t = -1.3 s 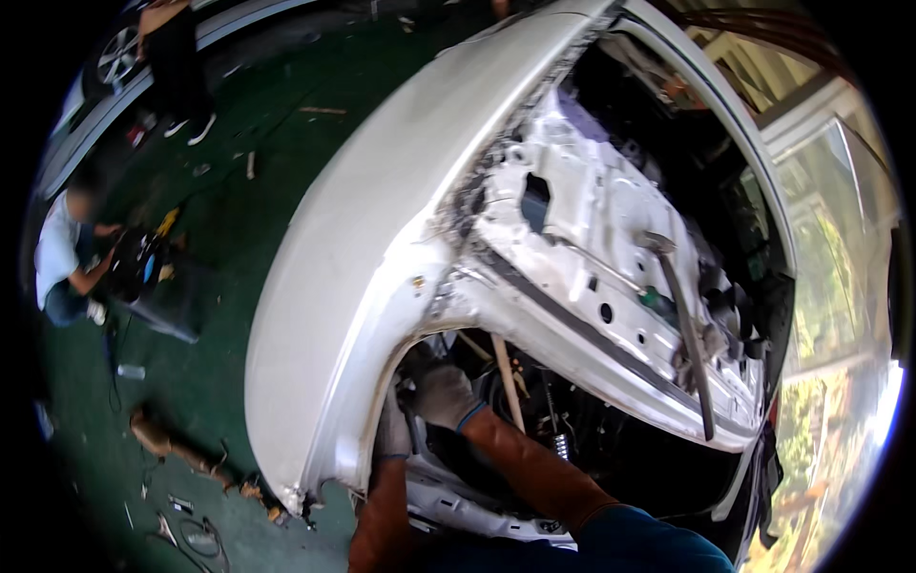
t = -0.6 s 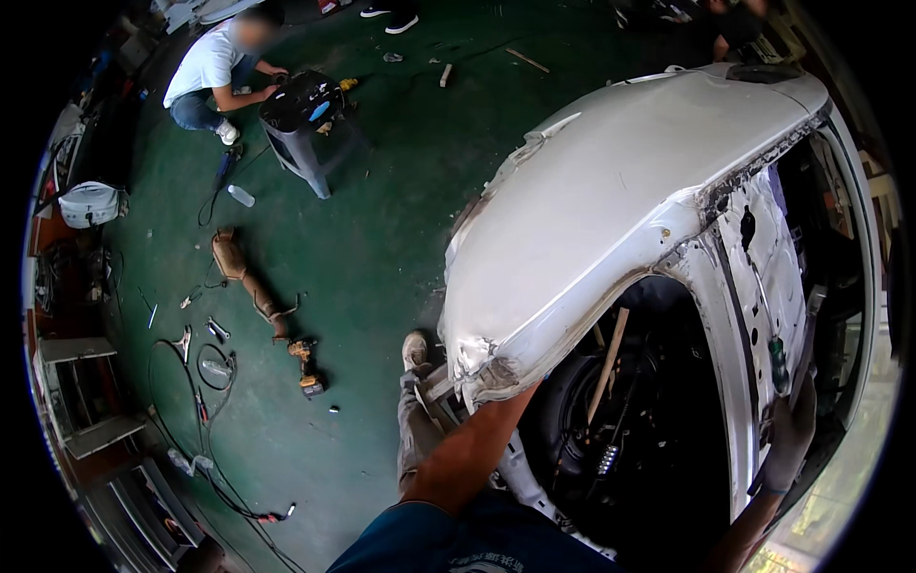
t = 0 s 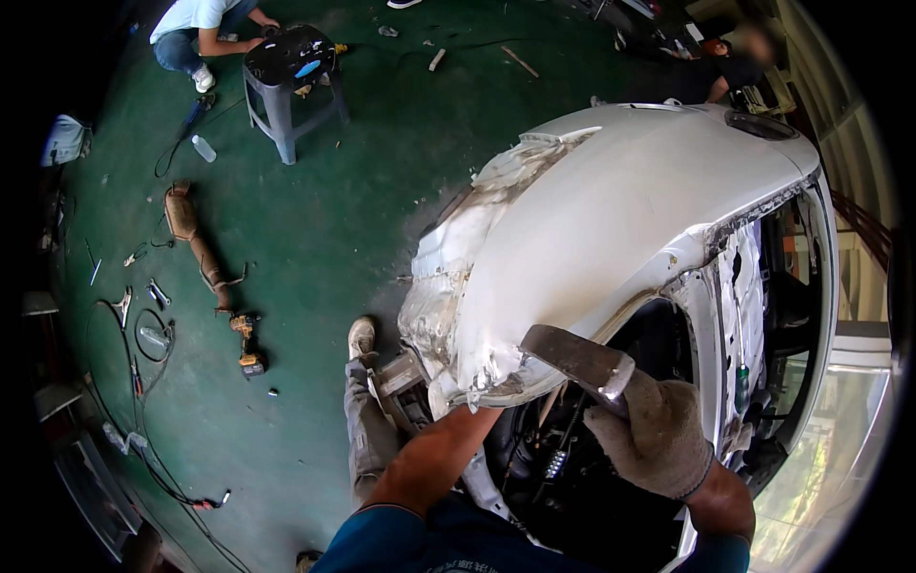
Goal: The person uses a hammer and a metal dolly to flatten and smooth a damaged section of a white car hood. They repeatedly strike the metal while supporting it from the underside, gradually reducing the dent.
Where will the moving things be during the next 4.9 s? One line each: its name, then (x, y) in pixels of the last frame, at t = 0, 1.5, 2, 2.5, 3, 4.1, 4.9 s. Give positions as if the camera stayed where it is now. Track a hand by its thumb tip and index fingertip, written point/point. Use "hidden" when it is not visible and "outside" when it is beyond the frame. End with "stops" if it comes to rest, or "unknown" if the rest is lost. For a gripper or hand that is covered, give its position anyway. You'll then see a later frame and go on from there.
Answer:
steel body hammer: (608, 390) (621, 397) (589, 397) (622, 373) (634, 373) (596, 400) (602, 384)
left hand: (544, 307)/(540, 299) (555, 313)/(552, 308) (551, 315)/(550, 310) (552, 311)/(551, 307) (555, 309)/(555, 307) (552, 314)/(554, 312) (538, 315)/(541, 314)
right hand: (589, 416)/(605, 368) (587, 412)/(619, 376) (580, 405)/(604, 370) (591, 396)/(612, 365) (605, 406)/(610, 380) (576, 422)/(598, 383) (589, 407)/(612, 381)

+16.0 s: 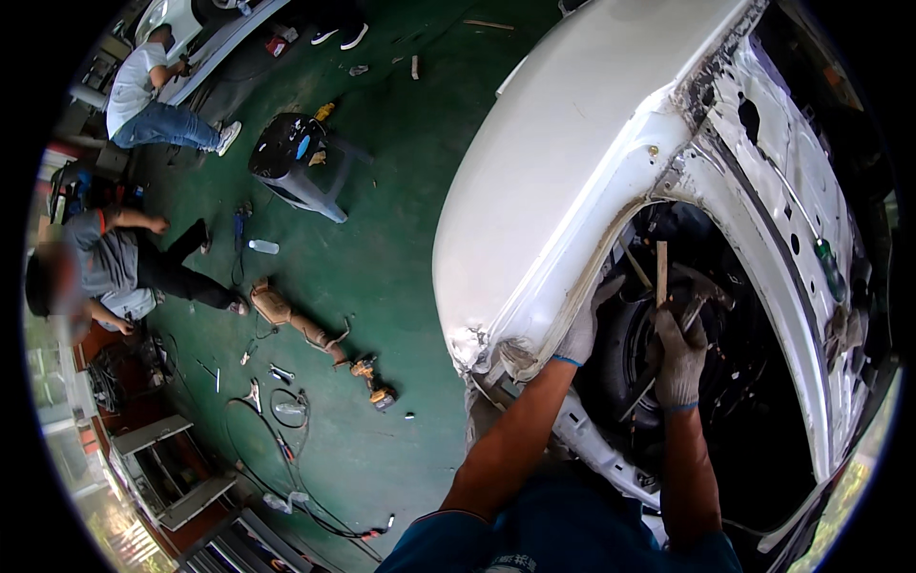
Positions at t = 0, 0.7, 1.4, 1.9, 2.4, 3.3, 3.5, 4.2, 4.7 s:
steel body hammer: (681, 324) (650, 368) (663, 439) (623, 440) (616, 418) (605, 416) (609, 418) (606, 423) (658, 410)
long chisel-shaped metal dolly bar: hidden (564, 348) (590, 404) (559, 398) (534, 379) stops
left hand: (592, 270)/(599, 261) (606, 338)/(611, 341) (616, 405)/(615, 395) (572, 386)/(570, 383) (571, 381)/(564, 371) (579, 373)/(579, 363) (581, 371)/(582, 363) (578, 370)/(586, 361) (569, 363)/(577, 363)
right hand: (662, 315)/(662, 306) (638, 349)/(629, 348) (648, 444)/(644, 425) (601, 445)/(610, 417) (587, 419)/(594, 395) (584, 421)/(587, 397) (588, 422)/(589, 396) (586, 438)/(582, 413) (624, 436)/(622, 396)

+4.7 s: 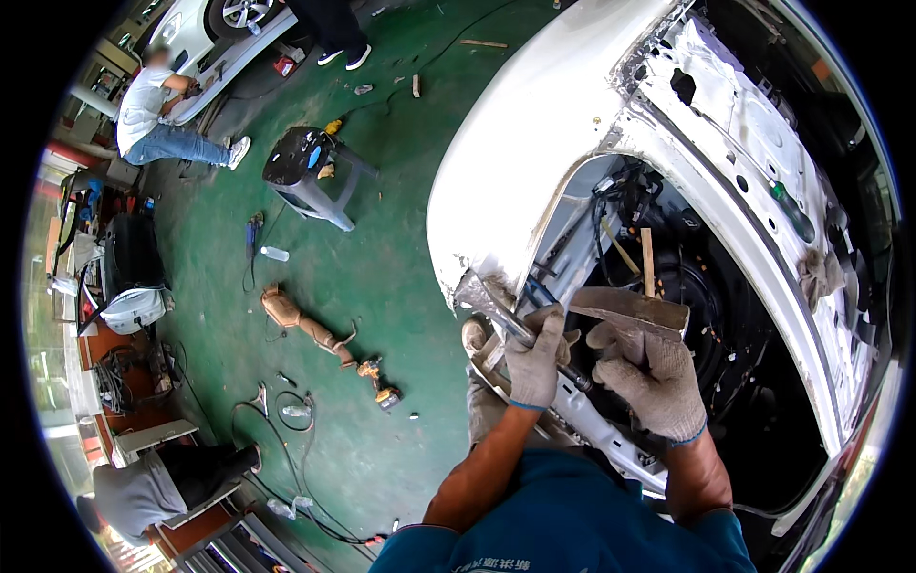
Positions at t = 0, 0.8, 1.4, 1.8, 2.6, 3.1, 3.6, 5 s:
steel body hammer: (633, 338) (546, 326) (534, 325) (555, 329) (586, 328) (560, 424) (529, 420) (579, 368)
long chisel-shaped metal dolly bar: (521, 331) (517, 318) (525, 335) (524, 332) (519, 336) (513, 368) (486, 366) (480, 352)
left hand: (553, 315)/(561, 319) (578, 325)/(576, 315) (593, 332)/(588, 315) (584, 333)/(584, 331) (556, 324)/(558, 322) (521, 361)/(531, 354) (511, 340)/(516, 343) (501, 351)/(512, 342)
right hand: (603, 364)/(598, 328) (544, 345)/(544, 313) (539, 340)/(538, 316) (540, 344)/(548, 317) (568, 348)/(569, 320) (567, 456)/(558, 423) (535, 441)/(537, 417) (497, 392)/(516, 364)

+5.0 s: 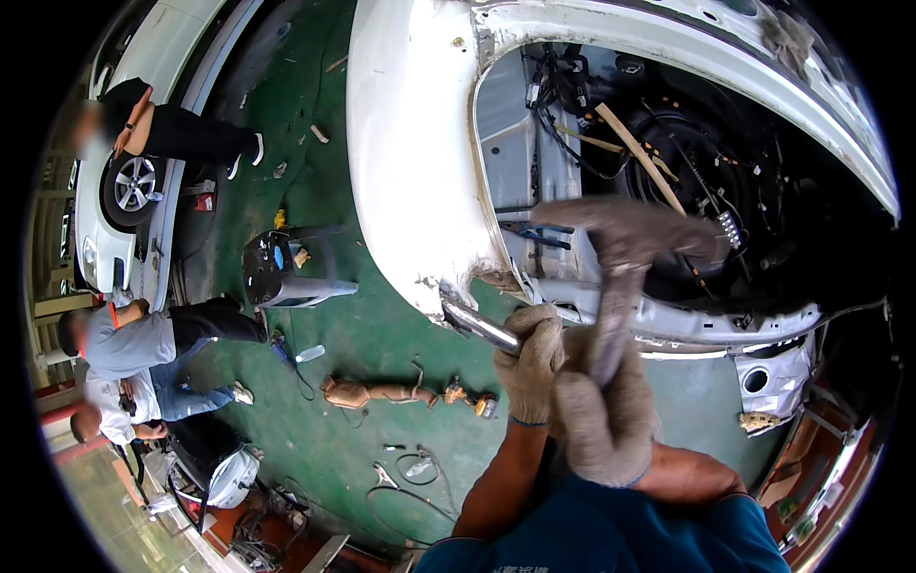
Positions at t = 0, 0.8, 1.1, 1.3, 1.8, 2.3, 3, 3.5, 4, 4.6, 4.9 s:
steel body hammer: (615, 308) (495, 359) (579, 333) (526, 339) (546, 337) (509, 332) (495, 341) (478, 342) (503, 335) stops
long chisel-shaped metal dolly bar: (515, 345) (518, 364) (520, 347) (511, 348) (517, 346) (517, 355) (520, 357) (516, 356) (521, 355) stops
left hand: (533, 332)/(540, 313) (527, 338)/(522, 314) (536, 330)/(539, 317) (537, 339)/(534, 319) (533, 335)/(540, 313) (520, 341)/(531, 315) stops
right hand: (545, 391)/(550, 345) (506, 403)/(518, 363) (505, 420)/(534, 339) (507, 417)/(536, 356) (507, 410)/(529, 364) (506, 393)/(511, 359) (492, 407)/(522, 349) (482, 404)/(507, 349) (496, 401)/(498, 383) (504, 399)/(500, 395) (506, 394)/(504, 387)

